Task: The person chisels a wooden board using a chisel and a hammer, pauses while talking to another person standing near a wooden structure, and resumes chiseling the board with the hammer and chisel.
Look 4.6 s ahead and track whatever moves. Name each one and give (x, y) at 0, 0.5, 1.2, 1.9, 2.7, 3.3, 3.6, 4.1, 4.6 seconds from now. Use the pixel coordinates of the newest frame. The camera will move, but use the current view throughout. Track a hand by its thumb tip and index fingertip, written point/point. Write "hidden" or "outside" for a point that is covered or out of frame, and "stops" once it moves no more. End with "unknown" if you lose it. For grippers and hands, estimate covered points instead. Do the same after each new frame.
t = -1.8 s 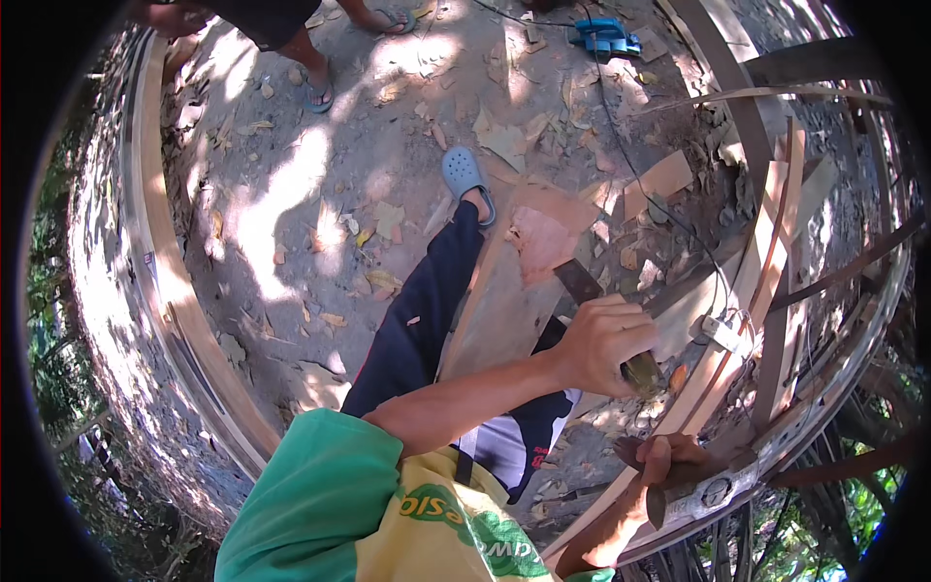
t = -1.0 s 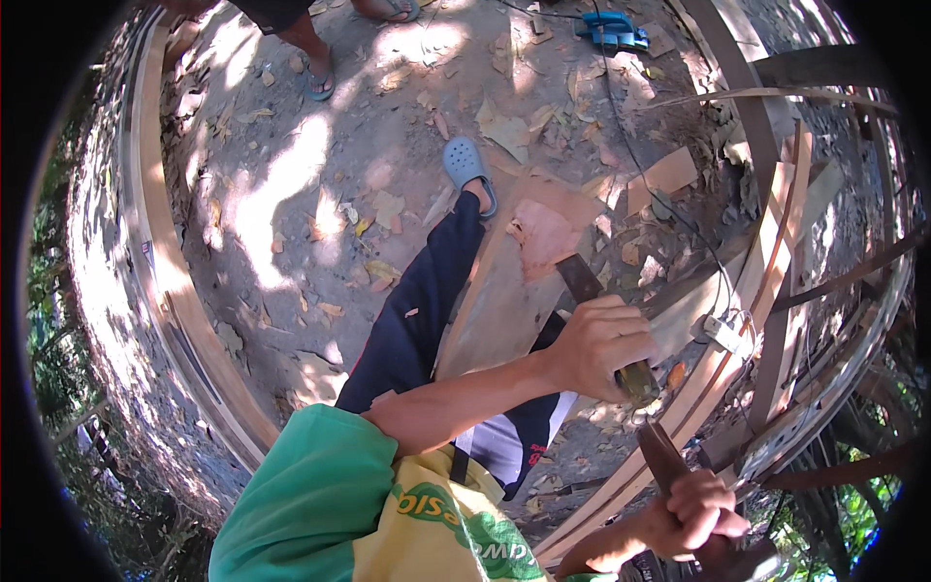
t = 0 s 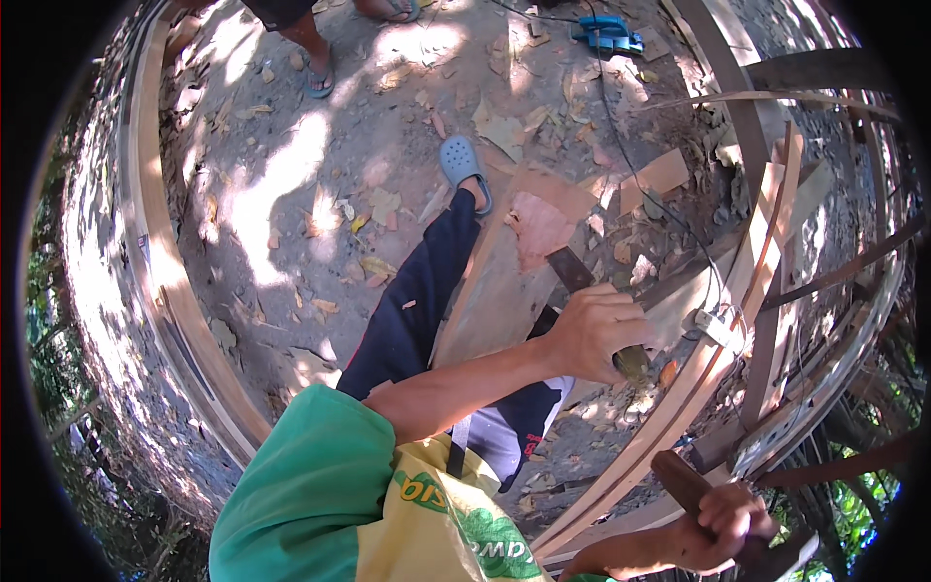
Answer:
wide chisel with olive handle: (595, 311) (623, 299) (610, 289) (612, 304) (574, 314) (556, 369) (574, 150) (565, 127) (608, 178)
wooden-handled club hammer: (727, 524) (682, 454) (664, 439) (655, 451) (608, 402) (522, 433) (538, 420) stops
left hand: (643, 355)/(635, 341) (672, 338)/(668, 318) (650, 339)/(650, 320) (655, 340)/(656, 318) (614, 370)/(619, 350) (589, 424)/(598, 399) (650, 132)/(624, 139) (607, 56)/(589, 80) (672, 121)/(645, 149)
right hand: (745, 519)/(738, 528) (662, 426)/(684, 415) (639, 422)/(654, 417) (628, 443)/(645, 435) (585, 407)/(596, 411) (509, 429)/(517, 435) (522, 423)/(527, 425) (521, 423)/(525, 423) (523, 417)/(528, 409)

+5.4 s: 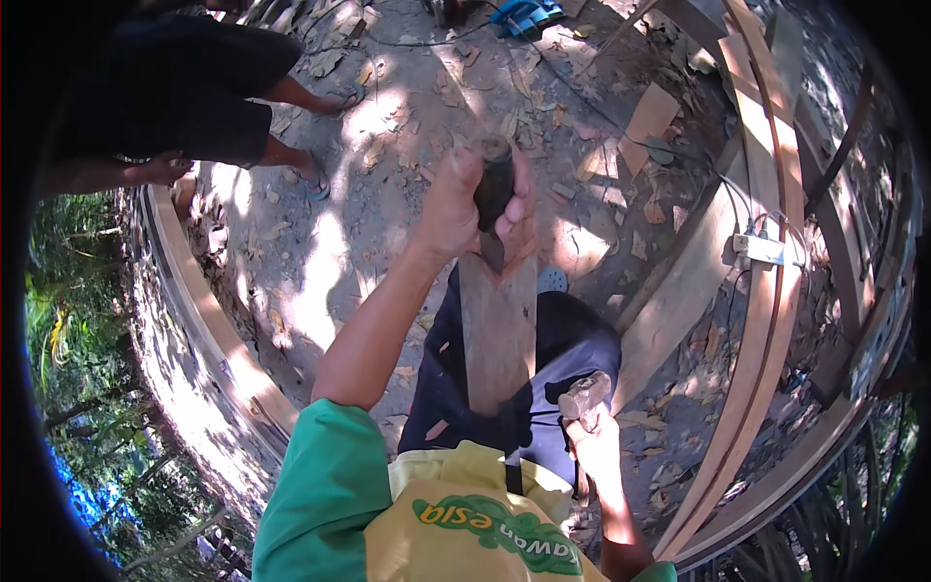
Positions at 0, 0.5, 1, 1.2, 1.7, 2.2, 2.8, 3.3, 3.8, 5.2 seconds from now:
wide chisel with olive handle: (493, 196) (455, 259) (457, 282) (443, 218) (479, 247) (456, 232) (436, 205) (419, 190) hidden (576, 221)
wooden-handled club hammer: (585, 412) (698, 417) (528, 311) (611, 388) hidden hidden hidden (585, 295) (557, 279) hidden
left hand: (464, 144)/(522, 185) (506, 263)/(478, 257) (511, 260)/(488, 252) (479, 171)/(466, 185) (526, 247)/(521, 218) (498, 202)/(476, 204) (483, 179)/(463, 178) (463, 160)/(450, 159) (535, 236)/(519, 210) (636, 220)/(621, 192)
right hand: (569, 419)/(574, 410) (668, 419)/(692, 386) (518, 345)/(540, 301) (590, 393)/(607, 370) outside unknown

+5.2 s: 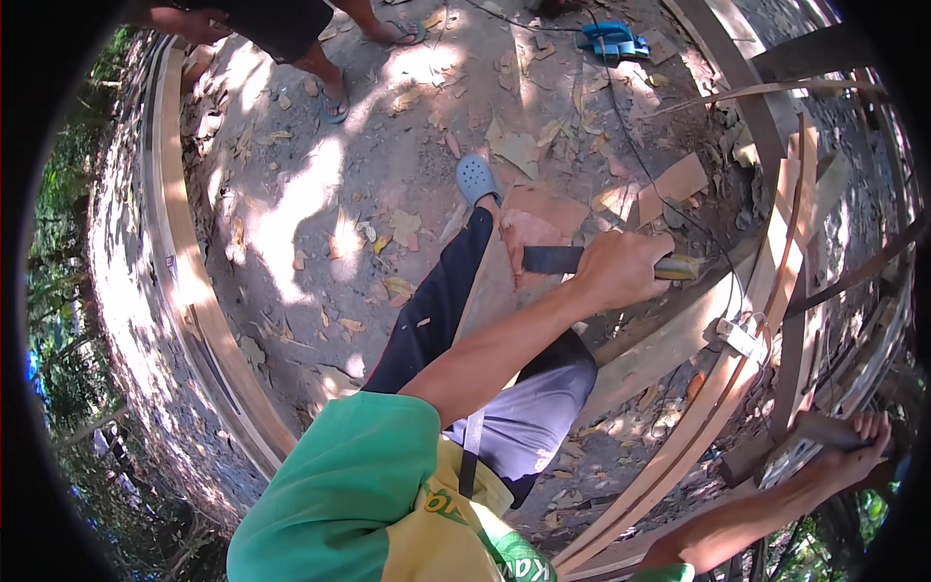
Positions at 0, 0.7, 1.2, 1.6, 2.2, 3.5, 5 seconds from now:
wide chisel with olive handle: (608, 263) (602, 288) (611, 235) (588, 225) (595, 227) (593, 245) (563, 245)
wooden-handled club hammer: (851, 439) (685, 388) (826, 456) (800, 363) (739, 291) (674, 296) (661, 297)
left hand: (660, 284)/(657, 256) (671, 298)/(661, 266) (664, 245)/(659, 224) (654, 232)/(644, 213) (636, 230)/(632, 207) (662, 258)/(660, 235) (617, 245)/(611, 225)
right hand: (876, 413)/(870, 420) (672, 370)/(681, 372) (853, 421)/(844, 427) (806, 335)/(808, 331) (694, 257)/(695, 270) (729, 318)/(730, 316) (643, 288)/(650, 289)

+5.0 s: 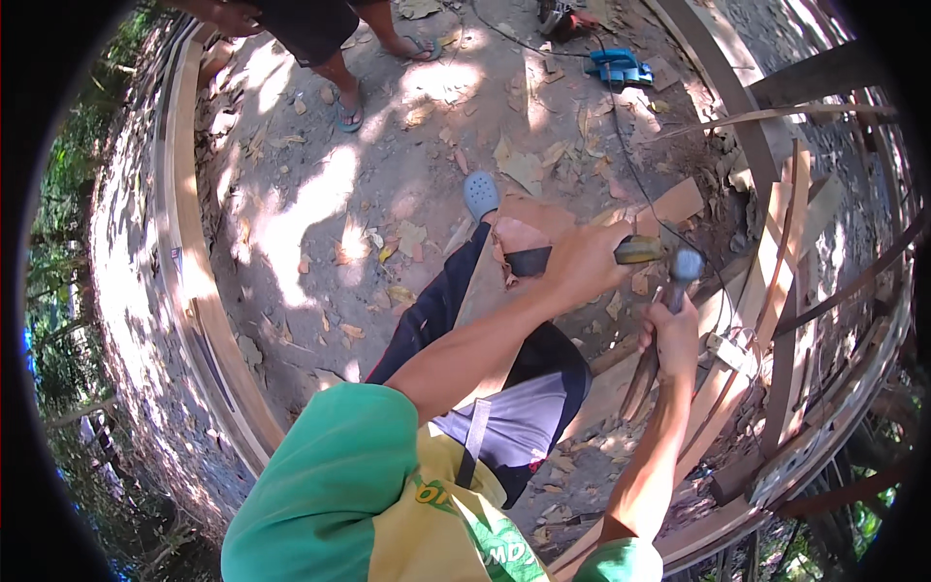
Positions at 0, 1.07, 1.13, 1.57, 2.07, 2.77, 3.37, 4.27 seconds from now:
wide chisel with olive handle: (582, 256) (587, 233) (586, 220) (598, 241) (581, 235) (605, 224) (599, 217) (555, 296)
wooden-handled club hammer: (668, 311) (648, 281) (645, 306) (686, 287) (671, 256) (855, 438) (813, 301) (660, 375)
left hand: (631, 259)/(626, 241) (641, 245)/(643, 218) (640, 228)/(641, 206) (645, 255)/(649, 225) (631, 239)/(627, 220) (651, 237)/(649, 213) (646, 223)/(644, 200) (609, 317)/(595, 291)
right hand: (652, 302)/(659, 303) (671, 299)/(674, 298) (655, 310)/(659, 305) (772, 317)/(766, 317) (731, 277)/(733, 294) (887, 416)/(873, 429) (808, 297)/(801, 296) (645, 365)/(651, 365)

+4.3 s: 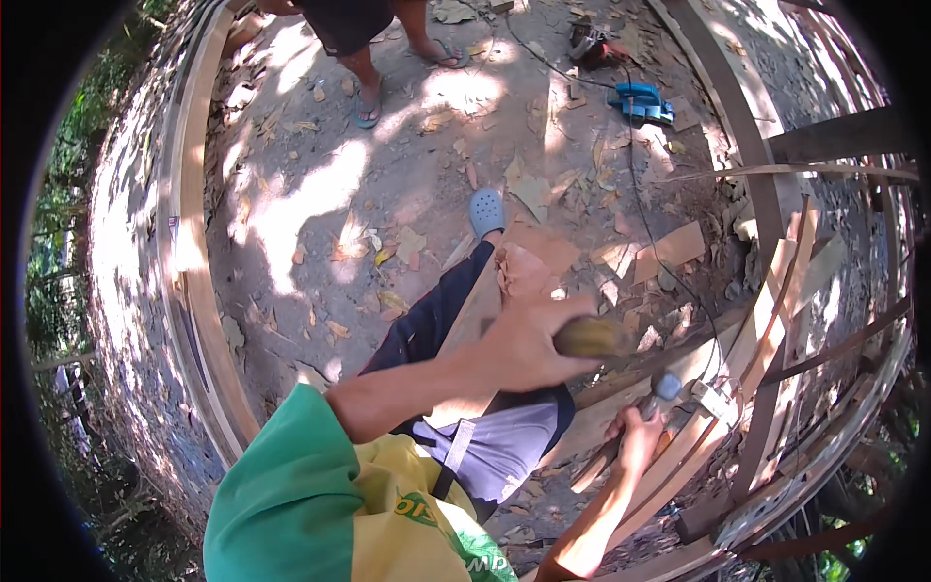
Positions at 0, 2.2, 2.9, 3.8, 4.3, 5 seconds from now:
wide chisel with olive handle: (550, 335) (604, 275) (572, 283) (604, 282) (593, 283) (591, 284)
wooden-handled club hammer: (640, 416) (850, 479) (665, 334) (828, 514) (807, 463) (841, 445)
left hand: (602, 361)/(591, 335) (644, 287)/(645, 262) (612, 294)/(612, 273) (649, 290)/(650, 258) (637, 287)/(640, 265) (644, 292)/(640, 276)
right hand: (627, 405)/(633, 405) (879, 437)/(869, 452) (649, 328)/(653, 328) (858, 495)/(849, 500) (822, 424)/(820, 423) (865, 411)/(860, 420)

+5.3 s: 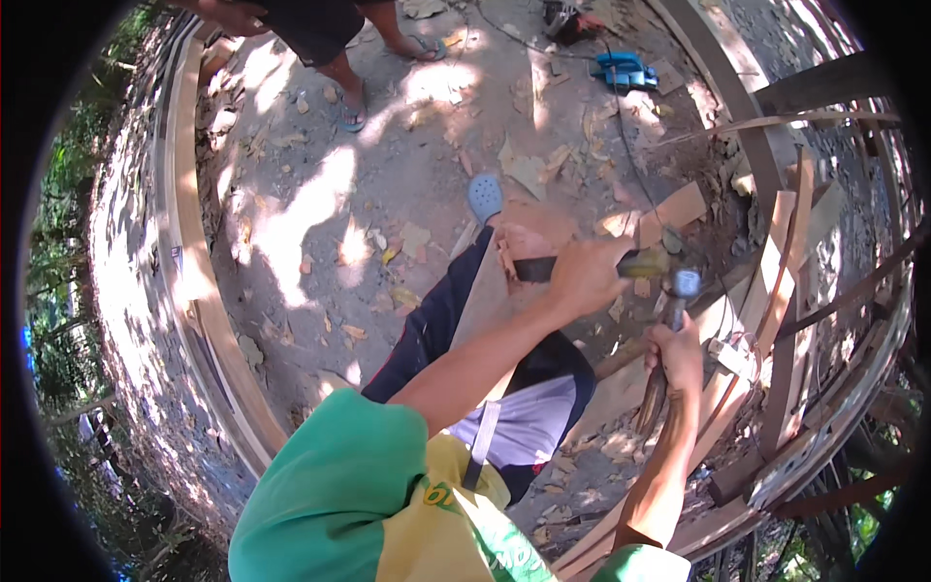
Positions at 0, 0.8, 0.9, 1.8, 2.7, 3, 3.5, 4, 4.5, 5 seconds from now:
wide chisel with olive handle: (588, 266) (460, 216) (463, 215) (532, 251) (501, 256) (506, 255) (512, 252) (516, 232) (457, 163) (488, 193)
wooden-handled club hammer: (671, 327) (552, 420) (557, 422) (559, 415) (625, 408) (505, 277) hidden (581, 369) (566, 403) (565, 175)
left hand: (635, 267)/(626, 253) (522, 266)/(517, 186) (529, 250)/(519, 174) (574, 284)/(549, 259) (533, 271)/(511, 260) (518, 242)/(539, 201) (554, 254)/(531, 238) (561, 237)/(547, 224) (513, 160)/(504, 137) (525, 200)/(515, 185)
right hand: (653, 323)/(657, 323) (540, 418)/(544, 417) (548, 418)/(550, 417) (548, 414)/(549, 411) (584, 402)/(612, 367) (515, 309)/(541, 262) unknown

